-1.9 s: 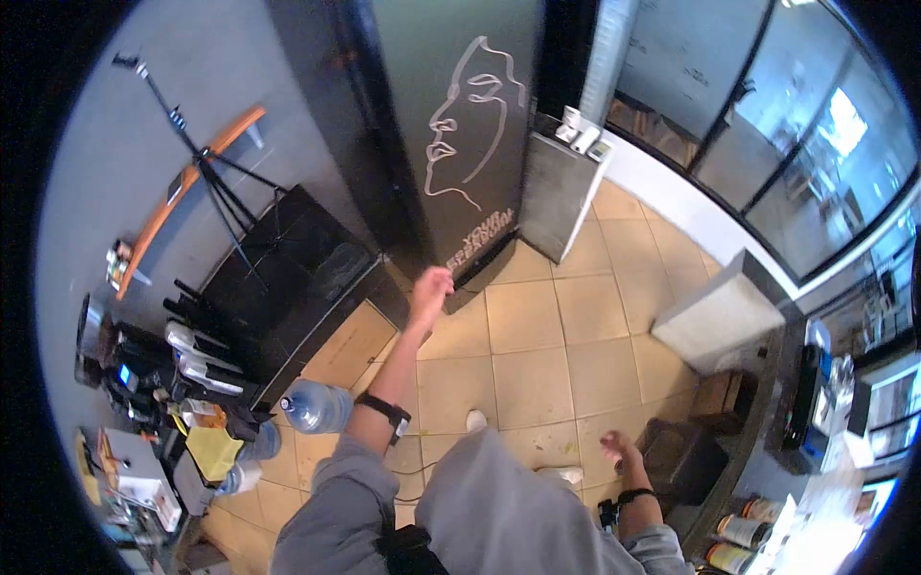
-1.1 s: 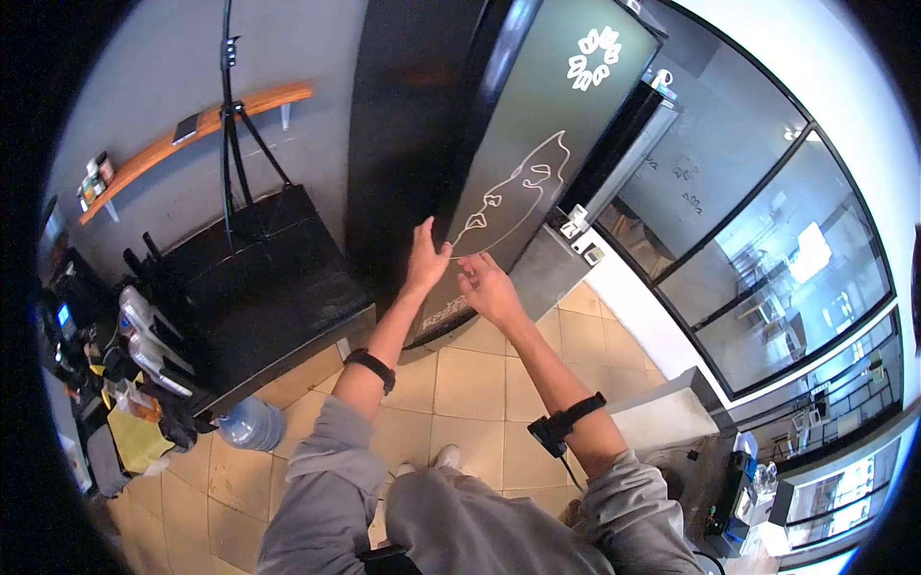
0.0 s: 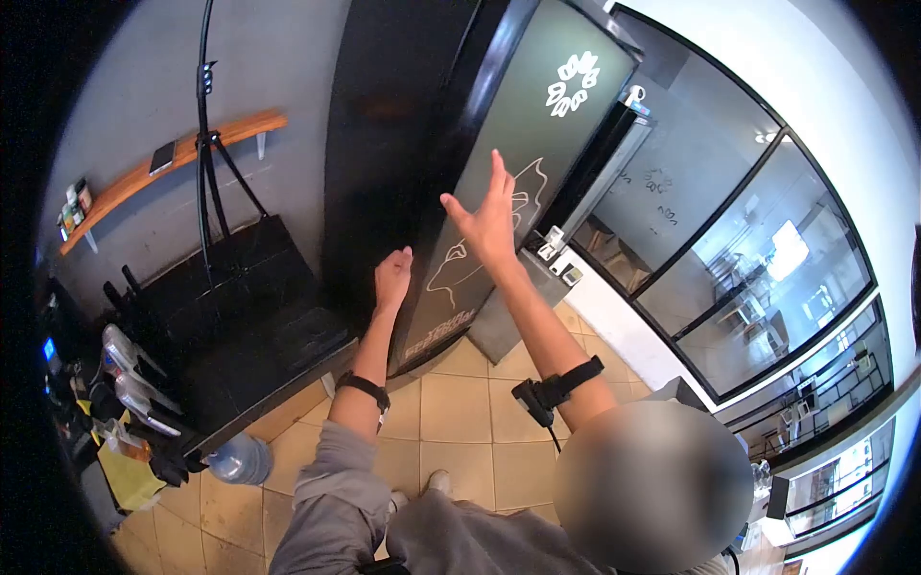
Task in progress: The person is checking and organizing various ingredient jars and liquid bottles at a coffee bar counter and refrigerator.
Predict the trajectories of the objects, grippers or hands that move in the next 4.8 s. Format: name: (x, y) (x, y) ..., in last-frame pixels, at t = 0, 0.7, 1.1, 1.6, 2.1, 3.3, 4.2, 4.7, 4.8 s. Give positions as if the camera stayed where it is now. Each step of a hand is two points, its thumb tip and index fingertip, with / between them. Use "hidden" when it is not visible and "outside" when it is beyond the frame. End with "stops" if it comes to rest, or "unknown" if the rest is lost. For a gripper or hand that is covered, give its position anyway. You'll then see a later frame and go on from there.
refrigerator door with face drawing: (497, 201) (479, 200) (485, 211) (487, 206) (510, 229) (620, 278) (598, 279) (592, 279) (591, 277)
left hand: (409, 257)/(403, 264) (398, 243)/(394, 253) (399, 240)/(390, 257) (400, 242)/(393, 259) (444, 298)/(446, 287) (581, 385)/(585, 380) (502, 377)/(506, 376) (523, 363)/(524, 362) (526, 361)/(528, 361)
right hand: (446, 203)/(501, 156) (417, 158)/(483, 110) (423, 158)/(490, 117) (428, 167)/(493, 123) (490, 219)/(565, 181) (692, 284)/(697, 279) (687, 274)/(699, 269) (688, 267)/(696, 262) (687, 265)/(695, 261)

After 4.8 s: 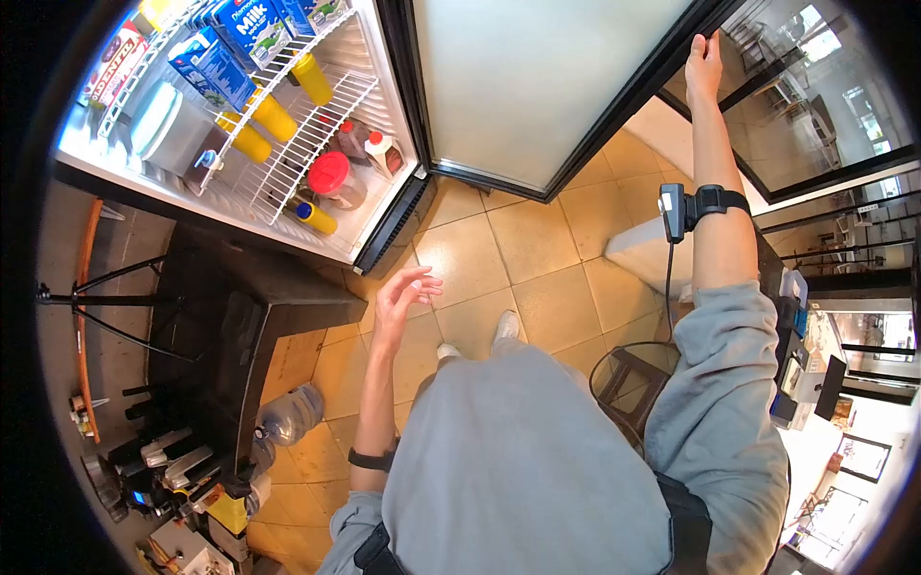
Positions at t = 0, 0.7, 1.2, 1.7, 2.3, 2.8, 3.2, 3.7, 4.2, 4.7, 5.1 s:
refrigerator door with face drawing: (535, 72) (533, 62) (534, 59) (535, 57) (480, 89) stops

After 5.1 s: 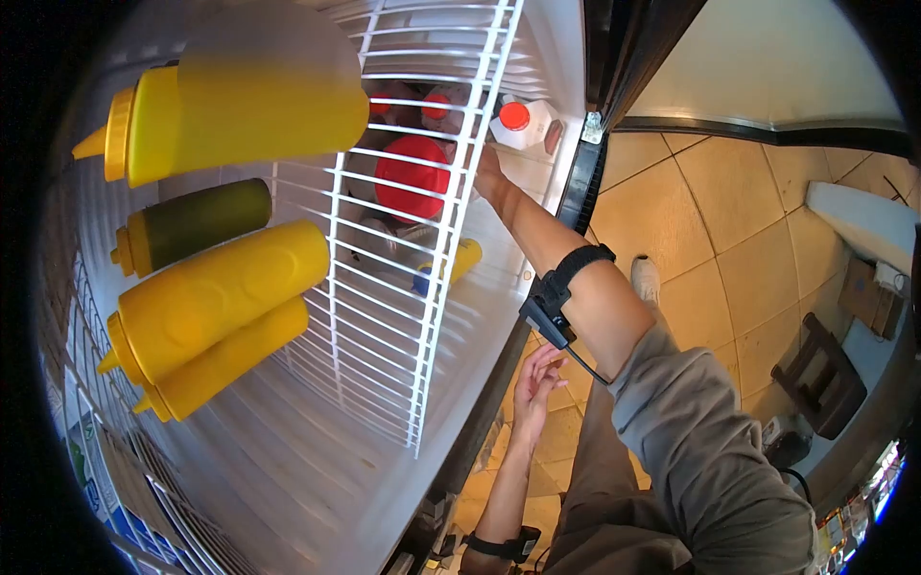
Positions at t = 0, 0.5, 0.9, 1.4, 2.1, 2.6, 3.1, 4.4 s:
yellow bottle with blue cap: (448, 266) (449, 268) (444, 266) (421, 263) stops
left hand: (553, 371)/(549, 346) (563, 402)/(559, 376) (555, 411)/(554, 390) (543, 414)/(541, 399) (565, 415)/(565, 394) (583, 445)/(589, 426) (658, 435)/(659, 425) unknown
right hand: (445, 147)/(448, 149) (450, 299)/(426, 264) (441, 288)/(422, 259) (411, 284)/(401, 253) (548, 268)/(536, 256) (746, 366)/(741, 364) (745, 500)/(745, 491) unknown

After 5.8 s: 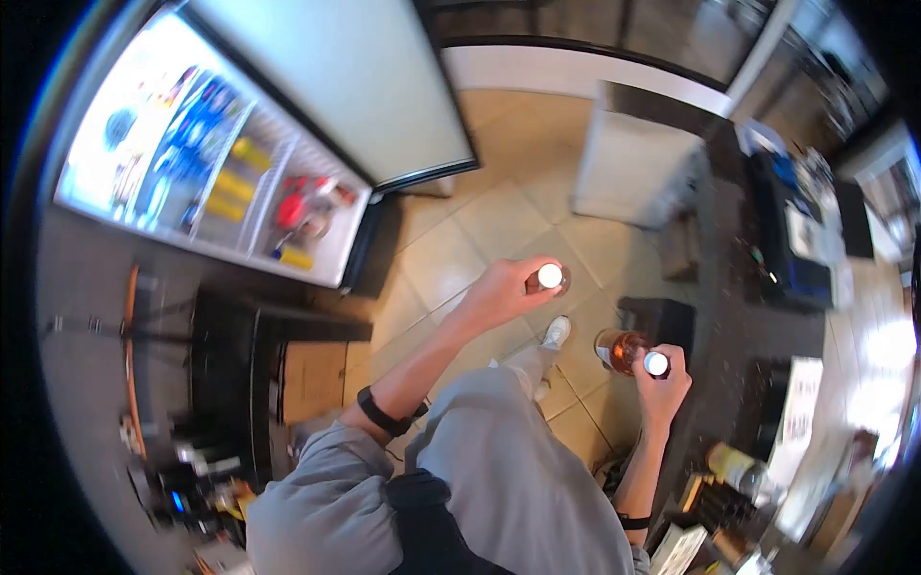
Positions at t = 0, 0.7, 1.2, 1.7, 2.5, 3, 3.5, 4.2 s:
clear syrup bottle with white cap: (554, 279) (341, 275) (311, 259) (318, 258) (317, 258) (317, 233) stops
dark brown syrup bottle with white cap: (626, 352) (413, 276) (341, 229) (326, 216) stops
left hand: (555, 291)/(553, 272) (318, 269)/(312, 264) (292, 251)/(286, 255) (301, 251)/(294, 252) (304, 246)/(298, 251) (305, 225)/(299, 231) (307, 219)/(300, 222) (307, 231)/(299, 240)
right hand: (642, 351)/(656, 355) (378, 264)/(390, 257) (317, 221)/(322, 214) (313, 213)/(312, 204) (309, 206)/(305, 196) (358, 219)/(355, 213) (445, 263)/(445, 258) (471, 79)/(487, 77)

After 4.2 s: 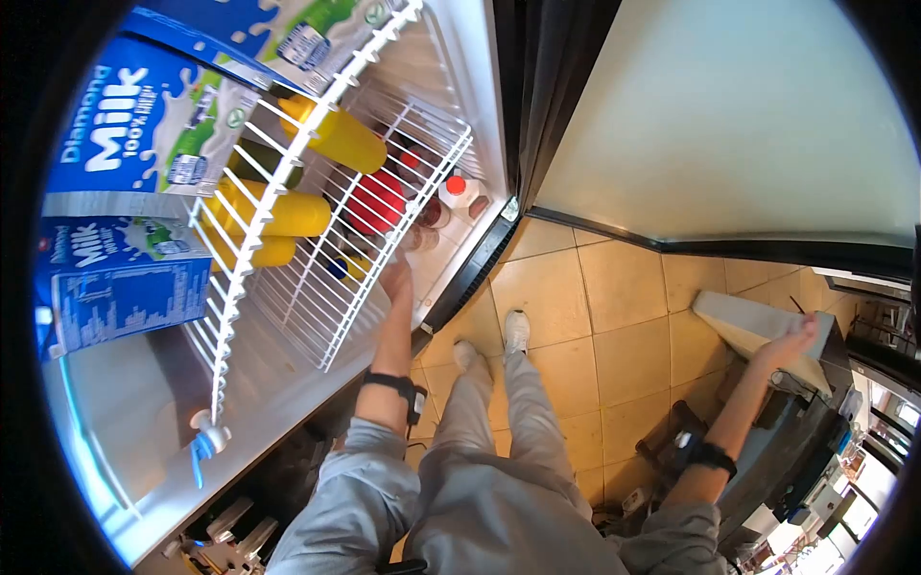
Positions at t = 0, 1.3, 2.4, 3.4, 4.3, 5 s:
refrigerator door with face drawing: (705, 122) (886, 204) (287, 84) (391, 276) stops
left hand: (396, 249)/(377, 253) (466, 562)/(478, 547) (357, 540)/(313, 523) (613, 564)/(615, 559) outside outside
right hand: (811, 326)/(812, 313) (714, 469)/(735, 453) (331, 511)/(353, 494) (558, 567)/(556, 562) outside outside

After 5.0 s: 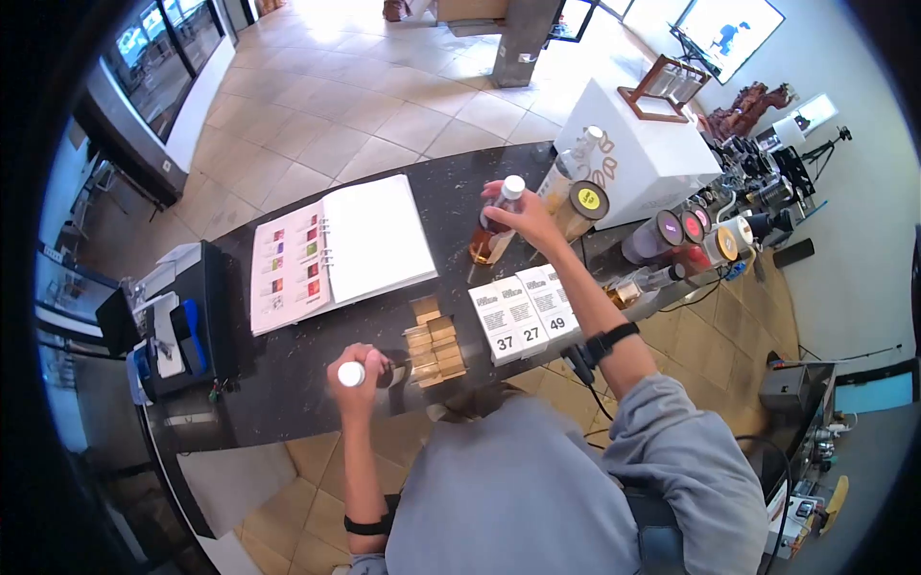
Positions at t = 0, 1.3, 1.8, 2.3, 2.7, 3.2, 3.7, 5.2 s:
syrup bottle with yellow and white label: (370, 372) (352, 439) outside outside outside outside outside outside
amber syrup bottle with white cap: (494, 229) (558, 408) (533, 480) outside outside outside outside outside
left hand: (374, 351)/(375, 368) (330, 446)/(342, 465) outside outside outside outside outside outside
right hand: (486, 211)/(493, 181) (553, 447)/(581, 455) (534, 541)/(554, 532) outside outside outside outside outside

